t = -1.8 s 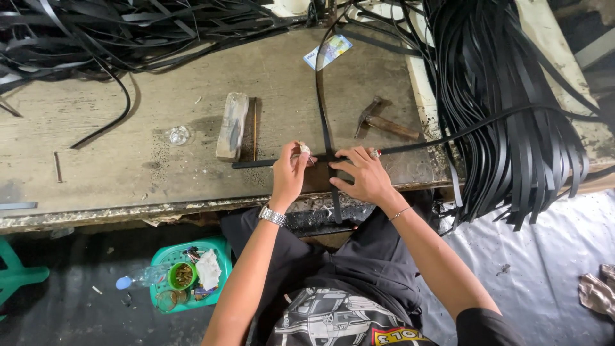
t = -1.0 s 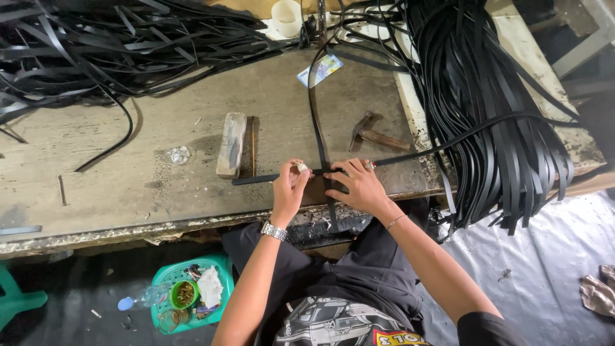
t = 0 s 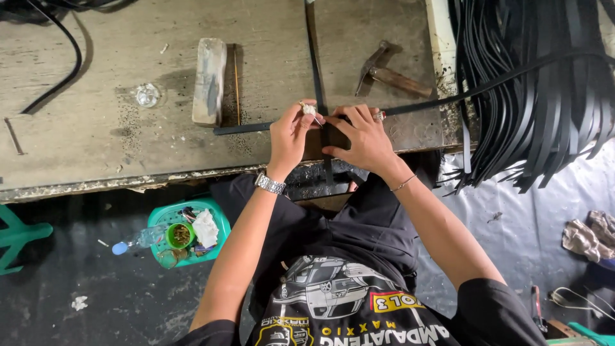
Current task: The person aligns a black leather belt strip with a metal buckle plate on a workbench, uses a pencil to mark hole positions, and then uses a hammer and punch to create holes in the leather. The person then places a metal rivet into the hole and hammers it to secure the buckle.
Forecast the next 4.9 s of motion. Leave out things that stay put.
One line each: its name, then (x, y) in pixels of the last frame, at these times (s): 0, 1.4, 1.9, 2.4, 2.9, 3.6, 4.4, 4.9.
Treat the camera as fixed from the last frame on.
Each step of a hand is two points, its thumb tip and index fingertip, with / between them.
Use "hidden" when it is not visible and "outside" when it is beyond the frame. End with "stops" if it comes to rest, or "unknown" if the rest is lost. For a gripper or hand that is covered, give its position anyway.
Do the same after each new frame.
hammer with wooden handle: (389, 77) (389, 77) (389, 77) (389, 77) (387, 73) (350, 130) (375, 77) (375, 77)
metal punch with white wrapped top: (312, 113) (310, 118) (314, 120) (323, 128) (325, 132) (326, 134) (326, 130) (295, 109)
left hand: (308, 112)/(313, 103) (308, 117)/(312, 108) (314, 119)/(317, 111) (325, 129)/(329, 121) (325, 135)/(331, 127) (326, 138)/(331, 129) (327, 135)/(329, 121) (285, 105)/(293, 97)
right hand: (324, 149)/(327, 119) (325, 151)/(324, 121) (326, 151)/(326, 122) (336, 140)/(333, 114) (378, 82)/(394, 80) (357, 144)/(370, 128) (335, 140)/(327, 115) (324, 145)/(324, 120)

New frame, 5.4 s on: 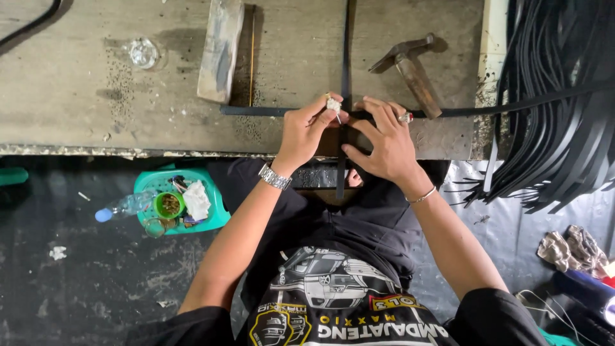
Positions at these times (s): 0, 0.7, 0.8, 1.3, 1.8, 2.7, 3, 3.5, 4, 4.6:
metal punch with white wrapped top: (335, 110) (340, 112) (339, 112) (340, 112) (340, 112) (344, 118) (346, 119) stops
left hand: (334, 109)/(340, 98) (339, 111)/(347, 101) (339, 112)/(347, 102) (340, 112)/(348, 102) (339, 112)/(347, 101) (348, 120)/(355, 108) (348, 123)/(354, 110) (350, 126)/(355, 109) stops
right hand: (345, 145)/(348, 123) (344, 147)/(349, 118) (344, 147)/(349, 117) (343, 148)/(348, 116) (345, 148)/(350, 117) (344, 147)/(352, 120) (351, 149)/(358, 113) (363, 153)/(376, 99) (361, 168)/(379, 106) (366, 196)/(381, 131)

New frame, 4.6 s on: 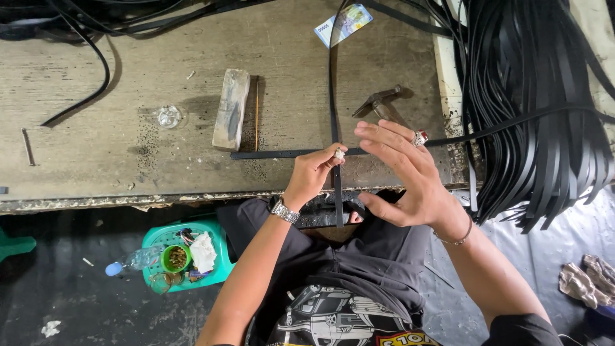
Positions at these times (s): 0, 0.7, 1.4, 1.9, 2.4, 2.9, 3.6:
hammer with wooden handle: (386, 111) (386, 111) (389, 116) (380, 153) (388, 152) (384, 115) (384, 115)
metal punch with white wrapped top: (339, 155) (340, 156) (340, 155) (341, 158) (343, 159) (339, 158) (325, 147)
left hand: (340, 157)/(346, 147) (340, 158)/(346, 148) (342, 157)/(347, 146) (339, 162)/(344, 149) (337, 163)/(344, 152) (339, 160)/(343, 153) (322, 145)/(326, 135)
right hand: (355, 196)/(359, 142) (367, 199)/(384, 134) (389, 133)/(402, 117) (380, 169)/(392, 168) (388, 172)/(403, 173) (368, 154)/(362, 130) (339, 184)/(339, 155)

